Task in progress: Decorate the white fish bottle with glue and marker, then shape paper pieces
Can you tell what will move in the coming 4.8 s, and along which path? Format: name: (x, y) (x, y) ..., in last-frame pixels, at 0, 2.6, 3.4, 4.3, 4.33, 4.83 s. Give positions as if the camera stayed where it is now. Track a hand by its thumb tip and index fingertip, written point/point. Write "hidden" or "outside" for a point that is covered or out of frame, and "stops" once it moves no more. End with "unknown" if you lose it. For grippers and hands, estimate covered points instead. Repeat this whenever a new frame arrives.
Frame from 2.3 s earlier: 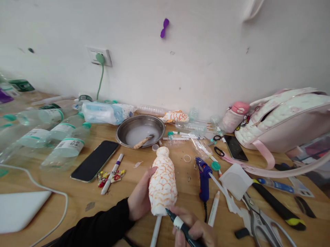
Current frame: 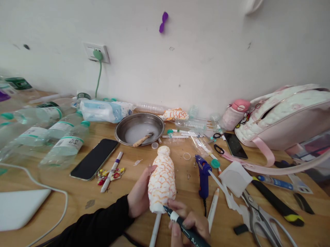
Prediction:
white fish bottle with orange scales: (162, 180) hidden (155, 174) (159, 175) stops
dark green acrylic marker: (185, 227) (185, 206) (198, 212) (179, 211) (180, 210) (187, 214)
right hand: (179, 221)/(178, 229) (182, 190)/(183, 190) (188, 198)/(191, 211) (177, 200)/(166, 196) (178, 199)/(167, 195) (177, 212)/(166, 205)

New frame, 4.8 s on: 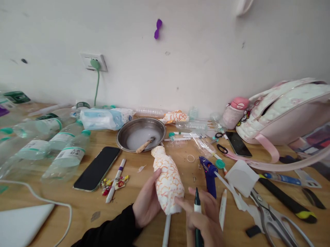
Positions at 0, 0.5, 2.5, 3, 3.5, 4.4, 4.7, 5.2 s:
dark green acrylic marker: (198, 220) (190, 226) hidden hidden (186, 209) (214, 215) (214, 221) (213, 219)
left hand: (163, 170)/(174, 171) (164, 171)/(173, 168) (161, 164)/(174, 167) (160, 164)/(174, 166) (161, 165)/(176, 168) (164, 167)/(177, 169) stops
right hand: (188, 218)/(176, 212) (186, 220)/(176, 226) unknown

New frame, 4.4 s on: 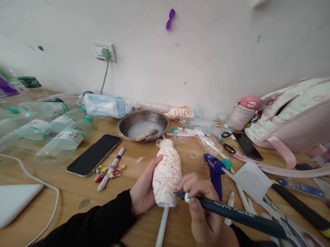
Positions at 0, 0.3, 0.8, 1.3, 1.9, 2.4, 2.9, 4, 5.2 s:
dark green acrylic marker: (227, 212) (227, 219) (224, 218) (227, 220) (223, 220) (223, 218) (220, 216) (213, 223) (231, 225)
left hand: (164, 157)/(179, 162) (165, 158)/(180, 163) (164, 157)/(179, 165) (163, 158)/(183, 168) (164, 158)/(182, 166) (163, 158)/(179, 166) (164, 158)/(180, 164) (164, 159)/(180, 164) (162, 159)/(176, 163)
right hand: (194, 198)/(189, 198) (190, 202)/(186, 204) (186, 205)/(184, 205) (189, 206)/(186, 206) (186, 202)/(181, 207) (182, 198)/(181, 205) (181, 195)/(179, 200) (178, 200)/(176, 206) (202, 208)/(196, 210)

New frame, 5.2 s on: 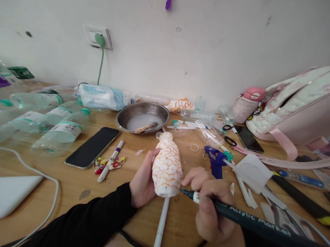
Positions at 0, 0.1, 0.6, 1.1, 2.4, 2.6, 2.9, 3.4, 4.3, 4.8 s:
dark green acrylic marker: (236, 216) (236, 215) (228, 211) (226, 212) (221, 213) (219, 214) (219, 214) (217, 216) (235, 212) (222, 205)
right hand: (205, 199)/(198, 201) (199, 196)/(195, 200) (184, 195)/(185, 198) (184, 196)/(184, 198) (179, 194)/(179, 196) (178, 195)/(179, 197) (179, 193)/(178, 197) (179, 193)/(178, 197) (189, 193)/(190, 199) (183, 189)/(182, 195)

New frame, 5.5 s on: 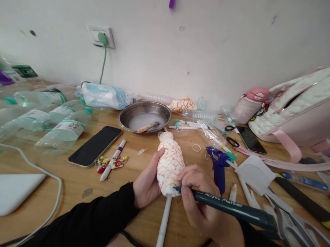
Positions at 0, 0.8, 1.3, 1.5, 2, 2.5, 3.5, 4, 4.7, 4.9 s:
dark green acrylic marker: (223, 204) (240, 202) (232, 204) (229, 202) (228, 202) (226, 202) (226, 196) (232, 199) (224, 199) (223, 199)
right hand: (185, 188)/(184, 193) (197, 186)/(194, 193) (192, 192)/(190, 197) (189, 189)/(187, 193) (188, 190)/(187, 196) (186, 191)/(185, 195) (188, 186)/(187, 192) (192, 190)/(191, 194) (184, 190)/(185, 195) (184, 189)/(185, 195)

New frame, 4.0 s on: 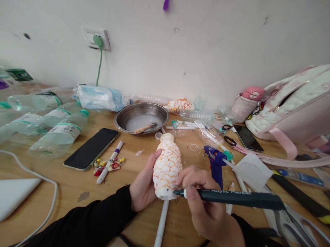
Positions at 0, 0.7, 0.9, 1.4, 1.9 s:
dark green acrylic marker: (227, 197) (219, 197) (219, 197) (218, 199) (216, 200)
right hand: (188, 189)/(187, 193) (180, 190)/(181, 194) stops

